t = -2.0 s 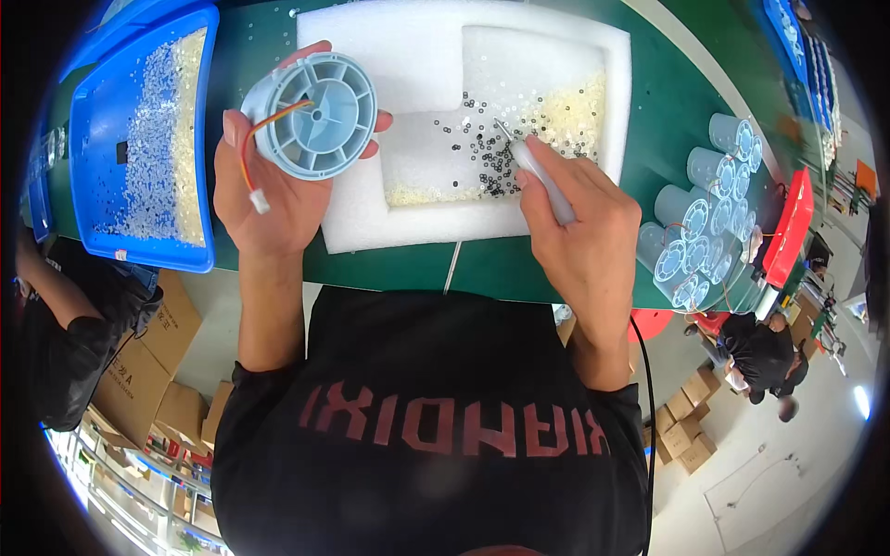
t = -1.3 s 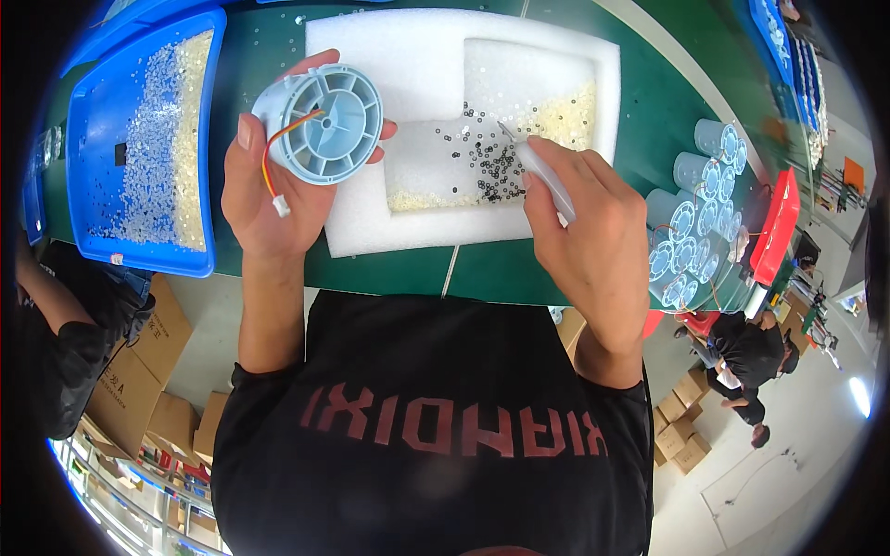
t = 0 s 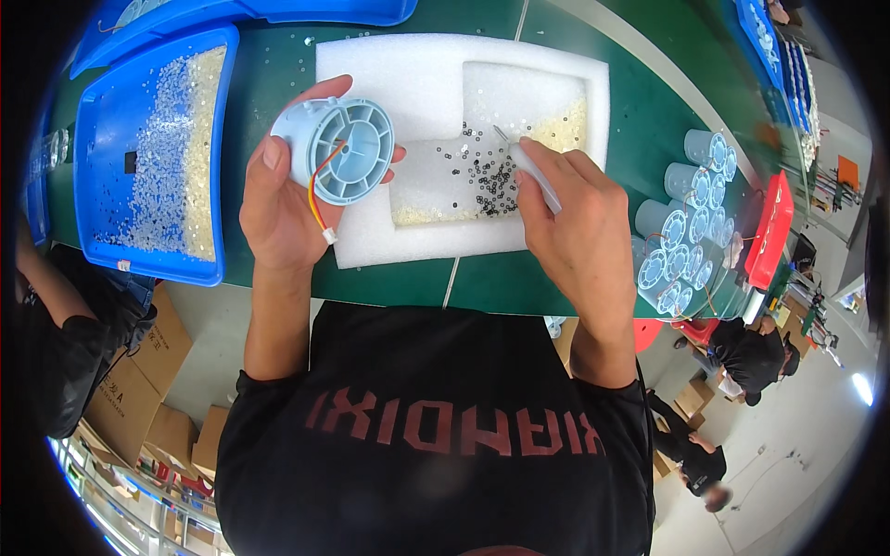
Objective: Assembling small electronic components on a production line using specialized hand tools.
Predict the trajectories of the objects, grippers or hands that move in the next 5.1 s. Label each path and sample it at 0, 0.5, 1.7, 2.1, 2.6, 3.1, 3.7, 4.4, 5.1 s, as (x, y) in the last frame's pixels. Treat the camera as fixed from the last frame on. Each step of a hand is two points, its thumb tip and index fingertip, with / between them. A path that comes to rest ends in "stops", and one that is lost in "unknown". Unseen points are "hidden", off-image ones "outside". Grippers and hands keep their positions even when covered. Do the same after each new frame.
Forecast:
white pen-shaped tool with metal tip: (533, 171) (514, 140) (503, 162) (523, 216) (550, 217) (558, 241) (565, 226) (610, 194) (542, 183)
light blue cylindrical housing with wires: hidden hidden (341, 151) (365, 136) (394, 126) (495, 253) (494, 241) (394, 268) (370, 236)
right hand: (530, 179)/(530, 148) (533, 157)/(528, 132) (516, 183)/(512, 151) (511, 218)/(510, 178) (538, 218)/(544, 172) (545, 246)/(560, 196) (550, 244)/(567, 190) (559, 184)/(572, 152) (508, 167)/(525, 143)

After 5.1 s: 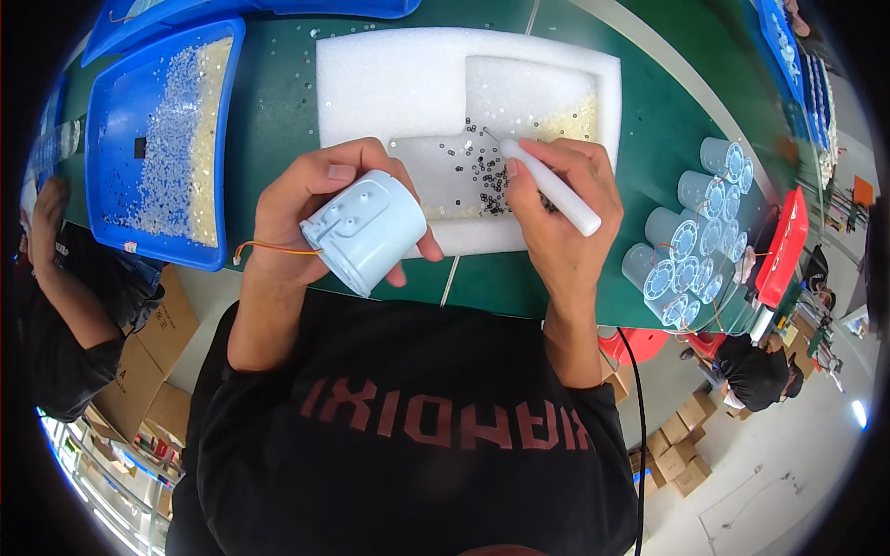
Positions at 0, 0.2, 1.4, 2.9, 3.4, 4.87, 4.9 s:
white pen-shaped tool with metal tip: (548, 185) (557, 162) (543, 166) (502, 186) (491, 190) (448, 236) (448, 237)
light blue cylindrical housing with wires: (366, 231) (359, 197) (372, 107) (394, 105) (406, 115) (343, 188) (337, 186)
left hand: (347, 155)/(385, 200) (298, 134)/(367, 169) (293, 93)/(359, 68) (320, 91)/(378, 66) (330, 102)/(391, 71) (353, 244)/(322, 151) (360, 262)/(320, 162)
right hand: (514, 167)/(533, 142) (525, 158)/(583, 147) (531, 170)/(554, 157) (496, 204)/(507, 163) (492, 209)/(501, 167) (433, 214)/(422, 189) (434, 215)/(423, 193)

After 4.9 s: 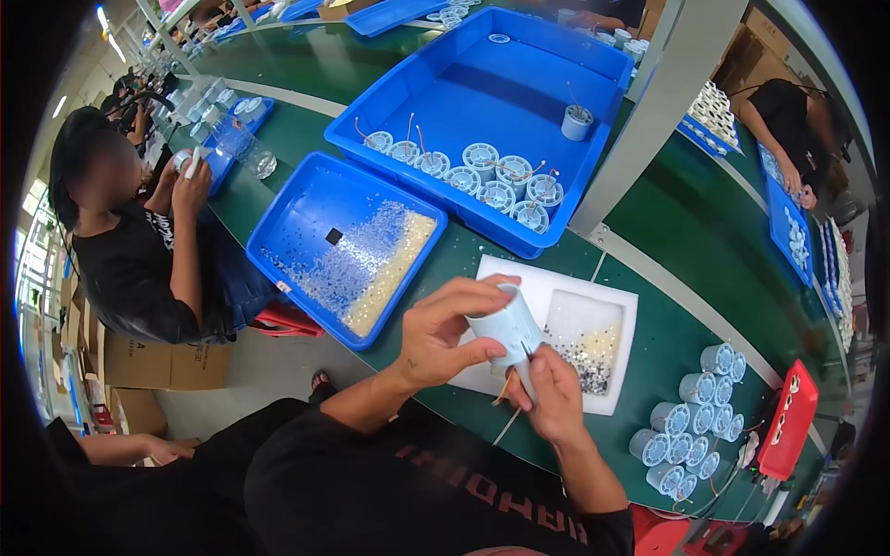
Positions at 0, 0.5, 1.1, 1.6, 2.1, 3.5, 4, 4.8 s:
white pen-shaped tool with metal tip: (526, 381) (557, 405) (542, 393) (566, 426) (678, 405) (597, 395) (593, 395) (590, 389)
light blue cylindrical housing with wires: (506, 324) (519, 311) (534, 306) (545, 292) (444, 142) hidden hidden hidden
light blue cylindrical housing with wires: (670, 418) (670, 418) (670, 418) (670, 418) (660, 418) (482, 297) (475, 301) (479, 356)
left hand: (499, 359)/(505, 312) (514, 329)/(531, 285) (522, 316)/(544, 283) (537, 305)/(557, 276) (474, 127)/(449, 122) (429, 265)/(472, 263) (422, 268)/(463, 265) (477, 353)/(509, 304)
right hand: (523, 365)/(519, 356) (524, 392)/(513, 342) (521, 380)/(546, 315) (525, 430)/(516, 406) (664, 407)/(687, 394) (568, 388)/(575, 374) (562, 380)/(573, 375) (571, 383)/(574, 365)

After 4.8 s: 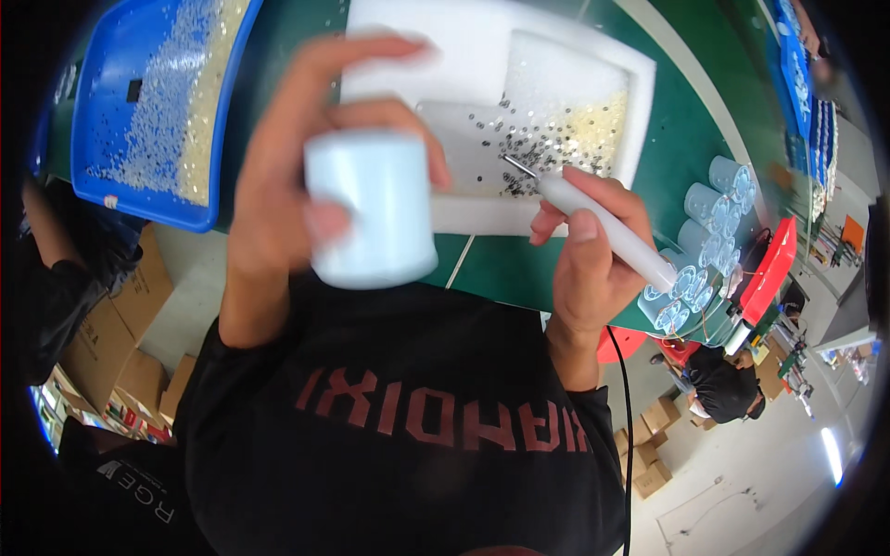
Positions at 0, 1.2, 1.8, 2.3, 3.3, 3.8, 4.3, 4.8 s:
white pen-shaped tool with metal tip: (601, 227) (644, 125) (641, 127) (607, 168) (564, 161) (559, 198) (537, 184) (511, 186)
light blue cylindrical housing with wires: (370, 208) (374, 124) (372, 120) (369, 116) (391, 120) (477, 95) (506, 122) (488, 128)
left hand: (352, 231)/(421, 65) (274, 82)/(384, 71) (267, 86)/(382, 76) (265, 79)/(385, 69) (309, 85)/(398, 63) (382, 61)/(444, 61) (458, 126)/(455, 97) (465, 154)/(459, 73)
right hand: (567, 210)/(568, 174) (605, 96)/(608, 93) (602, 96)/(607, 96) (556, 140)/(568, 128) (562, 177)/(576, 153) (555, 211)/(573, 180) (537, 203)/(560, 172) (492, 193)/(511, 145)

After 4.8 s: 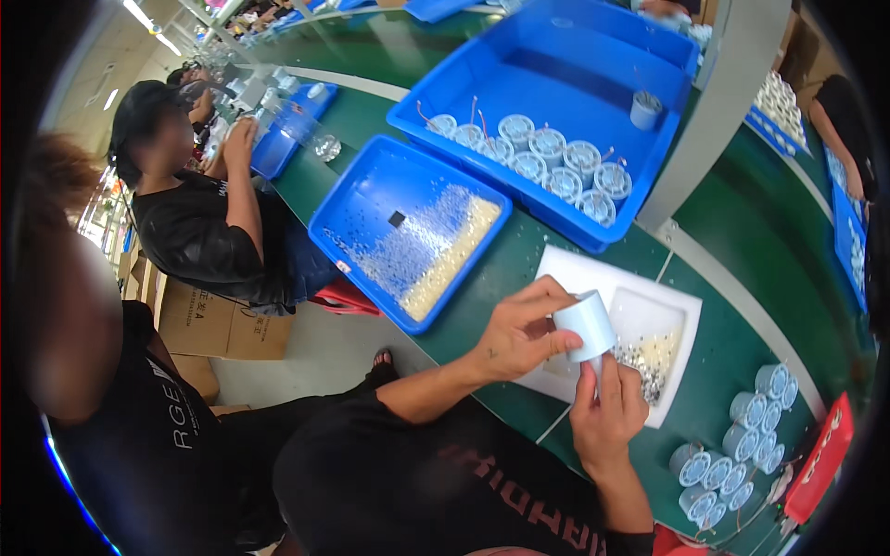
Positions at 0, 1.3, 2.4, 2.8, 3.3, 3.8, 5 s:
white pen-shaped tool with metal tip: (595, 371) (590, 404) (697, 454) (629, 377) (578, 394) (583, 389) (608, 381)
light blue cylindrical housing with wires: (585, 327) (582, 326) (596, 154) stops
light blue cylindrical housing with wires: (690, 464) (690, 464) (681, 416) (540, 329) (538, 304) (543, 308) hidden
left hand: (575, 344)/(582, 305) (570, 337)/(604, 306) (601, 343)/(630, 283) (508, 292)/(554, 297) (492, 276)/(523, 267) (500, 281)/(534, 285) unknown
right hand: (584, 372)/(600, 349) (574, 400)/(600, 351) (665, 426)/(722, 399) (616, 391)/(635, 353) (578, 400)/(580, 374) (581, 394)/(582, 371) (602, 384)/(608, 362)

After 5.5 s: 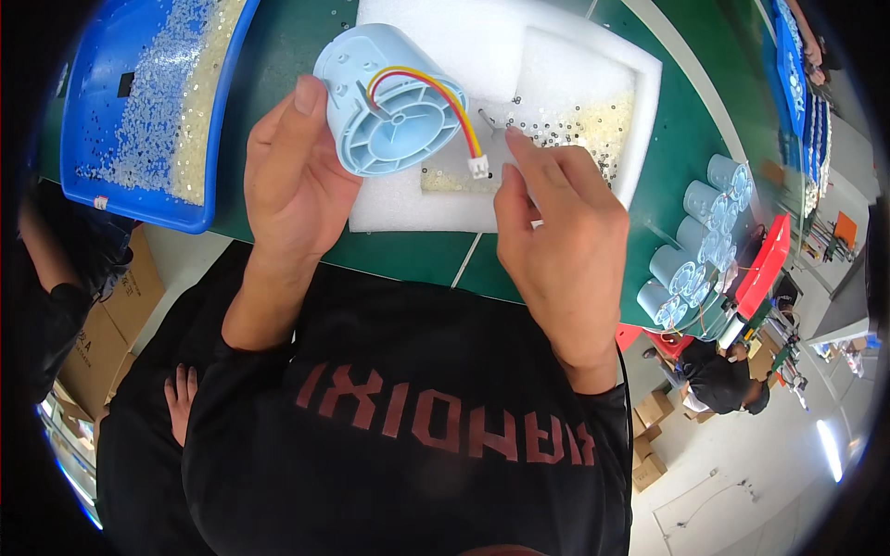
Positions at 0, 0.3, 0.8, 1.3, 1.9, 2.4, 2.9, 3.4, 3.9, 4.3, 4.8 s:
white pen-shaped tool with metal tip: (512, 156) (538, 192) (532, 241) (540, 237) (521, 153) (579, 265) (540, 369) (527, 344) (579, 334) (671, 309) (653, 307)
light blue cylindrical housing with wires: (389, 101) (397, 98) (455, 118) (482, 144) (462, 117) (515, 213) (532, 301) (591, 216) (581, 159) hidden hidden
left hand: (291, 83)/(365, 64) (287, 87)/(371, 56) (381, 110)/(433, 91) (447, 158)/(448, 118) (448, 147)/(449, 47) (485, 220)/(549, 207) (472, 290)/(550, 337) (523, 209)/(634, 265) (512, 178)/(642, 189) unknown
right hand: (517, 180)/(516, 139) (531, 197)/(543, 155) (516, 239)/(545, 206) (537, 227)/(548, 185) (511, 160)/(507, 128) (532, 268)/(530, 211) (500, 347)/(519, 321) (510, 313)/(589, 286) (531, 324)/(604, 242) (664, 289)/(679, 272) (651, 293)/(676, 290)

